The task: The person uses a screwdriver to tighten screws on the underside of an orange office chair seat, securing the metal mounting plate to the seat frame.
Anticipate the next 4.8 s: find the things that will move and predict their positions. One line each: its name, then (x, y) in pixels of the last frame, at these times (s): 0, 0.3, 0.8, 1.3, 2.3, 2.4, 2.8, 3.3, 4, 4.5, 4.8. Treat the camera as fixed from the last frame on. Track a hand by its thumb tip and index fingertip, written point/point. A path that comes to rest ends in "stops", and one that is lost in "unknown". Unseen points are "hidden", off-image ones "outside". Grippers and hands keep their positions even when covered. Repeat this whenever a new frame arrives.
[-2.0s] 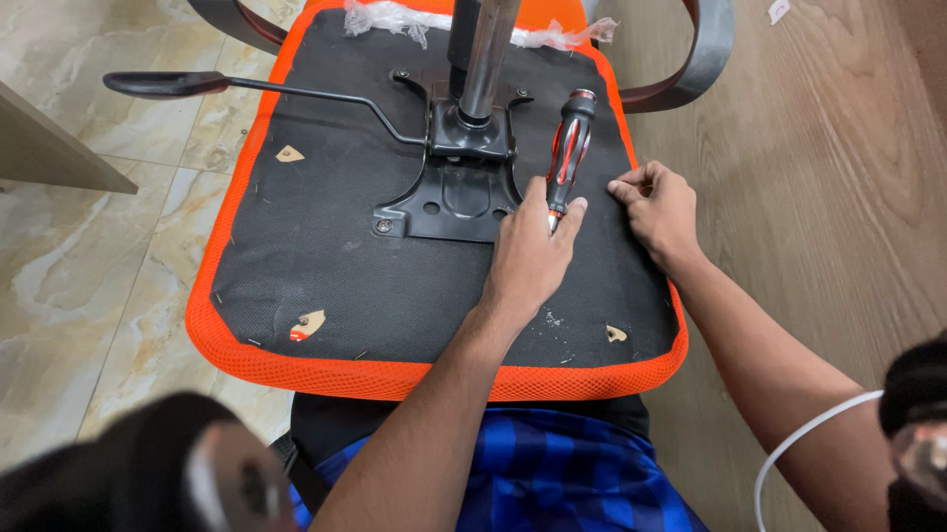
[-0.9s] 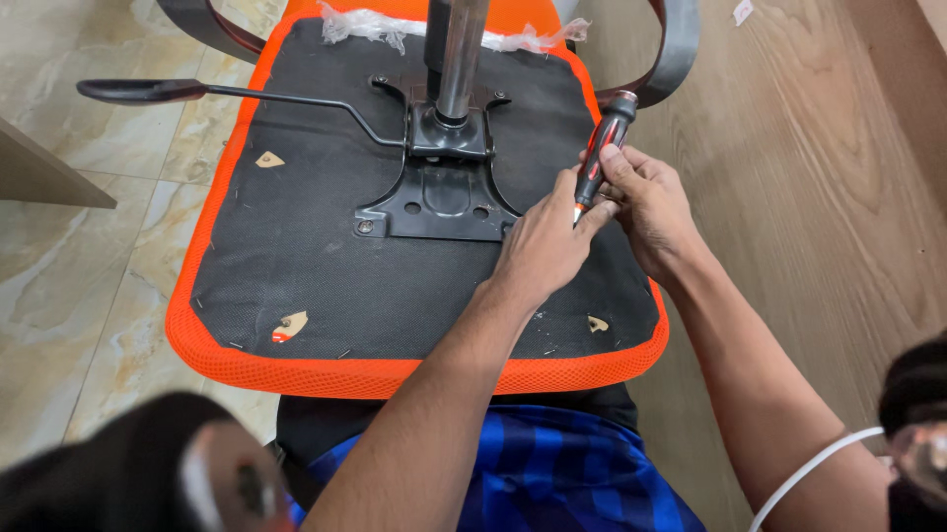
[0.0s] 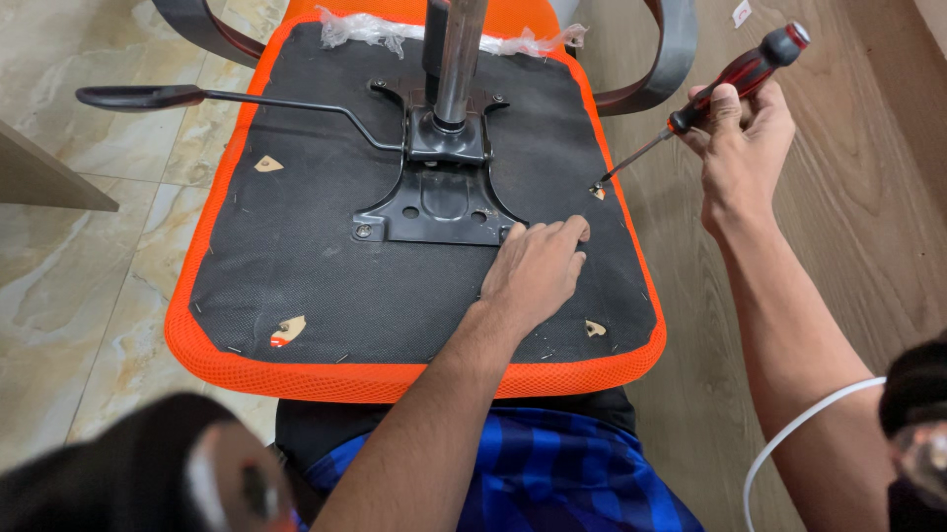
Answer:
red and black screwdriver: (704, 105) (695, 105) (680, 97) (687, 103) (679, 101) stops
right hand: (724, 82)/(722, 77) (716, 80)/(714, 76) (690, 81)/(694, 70) (703, 75)/(715, 70) (667, 92)/(687, 73) (650, 97)/(679, 78) (677, 101)/(685, 73) (664, 92)/(681, 81) (653, 98)/(665, 83) (660, 106)/(677, 82) (660, 95)/(676, 81)

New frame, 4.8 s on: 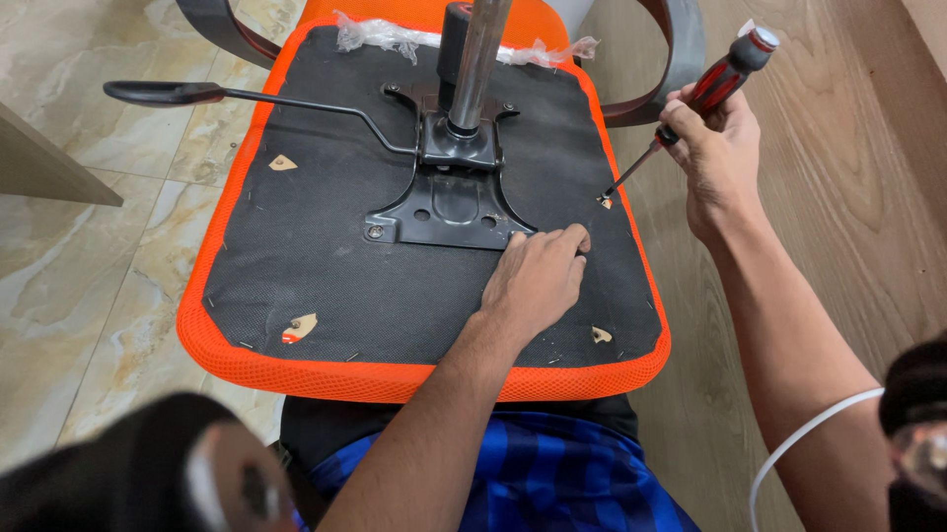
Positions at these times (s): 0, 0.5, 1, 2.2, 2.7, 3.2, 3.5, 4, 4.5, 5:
right hand: (670, 107)/(686, 93) (656, 115)/(692, 95) (664, 110)/(693, 93) (664, 111)/(691, 95) (668, 117)/(688, 99) (690, 117)/(698, 84) (654, 109)/(689, 96) (658, 114)/(685, 96) stops

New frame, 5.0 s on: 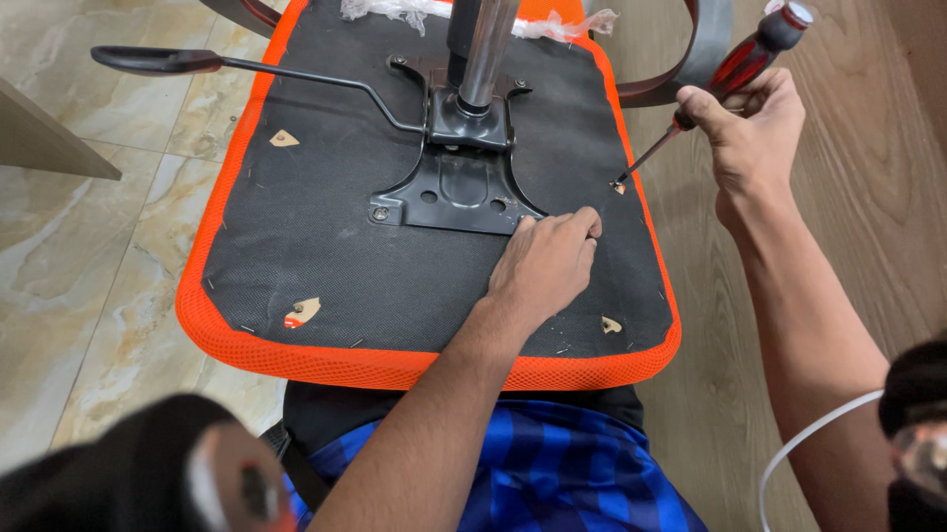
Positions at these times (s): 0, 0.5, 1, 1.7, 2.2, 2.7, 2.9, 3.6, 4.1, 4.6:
right hand: (686, 87)/(730, 76) (706, 92)/(718, 60) (694, 90)/(706, 66) (684, 89)/(712, 67) (682, 90)/(711, 71) (692, 93)/(711, 79) (687, 85)/(708, 76) (709, 99)/(714, 69) (709, 89)/(721, 71) (688, 79)/(707, 71)

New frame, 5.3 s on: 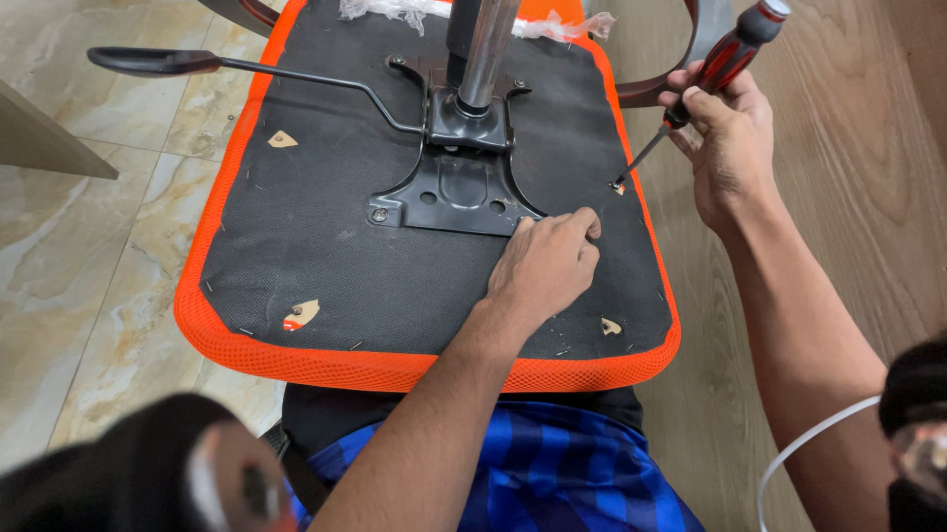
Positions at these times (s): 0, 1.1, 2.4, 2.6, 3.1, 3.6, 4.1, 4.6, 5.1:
red and black screwdriver: (694, 95) (701, 103) (709, 107) (706, 105) (703, 104) (703, 96) (701, 95) (712, 107) (711, 103)
right hand: (693, 97)/(699, 75) (671, 90)/(695, 91) (709, 104)/(717, 88) (686, 92)/(719, 84) (679, 98)/(702, 86) (690, 92)/(698, 76) (699, 93)/(703, 72) (697, 86)/(712, 77) (695, 90)/(714, 75)

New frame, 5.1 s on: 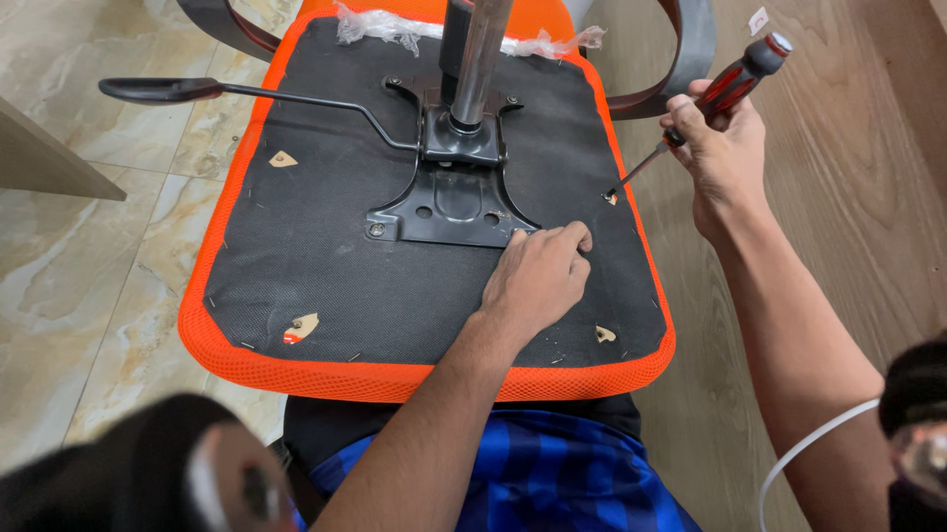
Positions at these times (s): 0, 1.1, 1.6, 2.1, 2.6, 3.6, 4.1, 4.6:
right hand: (678, 104)/(696, 89) (671, 107)/(678, 102) (673, 102)/(682, 99) (668, 112)/(688, 108) (677, 109)/(682, 98) (682, 104)/(675, 89) (676, 110)/(675, 98) (694, 104)/(696, 86)

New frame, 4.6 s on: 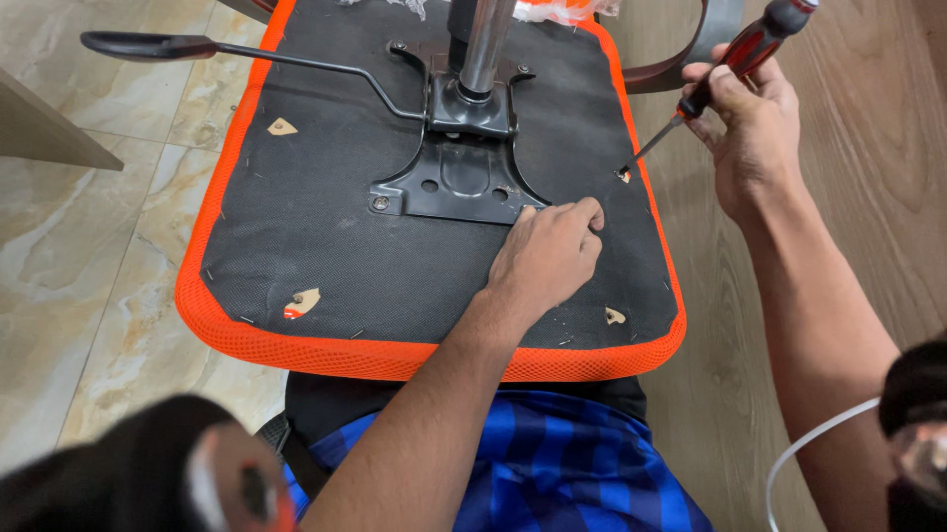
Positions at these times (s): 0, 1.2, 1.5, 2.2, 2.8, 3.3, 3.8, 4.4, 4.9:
red and black screwdriver: (710, 87) (719, 88) (703, 82) (697, 83) (702, 89) (673, 100) (596, 172) (578, 171) (605, 169)
small dark screw: hidden hidden hidden hidden hidden hidden (489, 186) (528, 180) (560, 175)
left hand: (584, 233)/(592, 230) (583, 233)/(593, 228) (586, 232)/(592, 225) (585, 232)/(592, 225) (587, 235)/(593, 222) (524, 232)/(533, 155) (518, 190)/(506, 205) (520, 140)/(553, 146) (510, 152)/(517, 159)
right hand: (720, 72)/(723, 53) (718, 78)/(724, 59) (699, 68)/(706, 55) (685, 71)/(699, 54) (695, 79)/(701, 57) (686, 32)/(687, 37) (553, 142)/(580, 156) (536, 181)/(541, 169) (570, 180)/(576, 177)

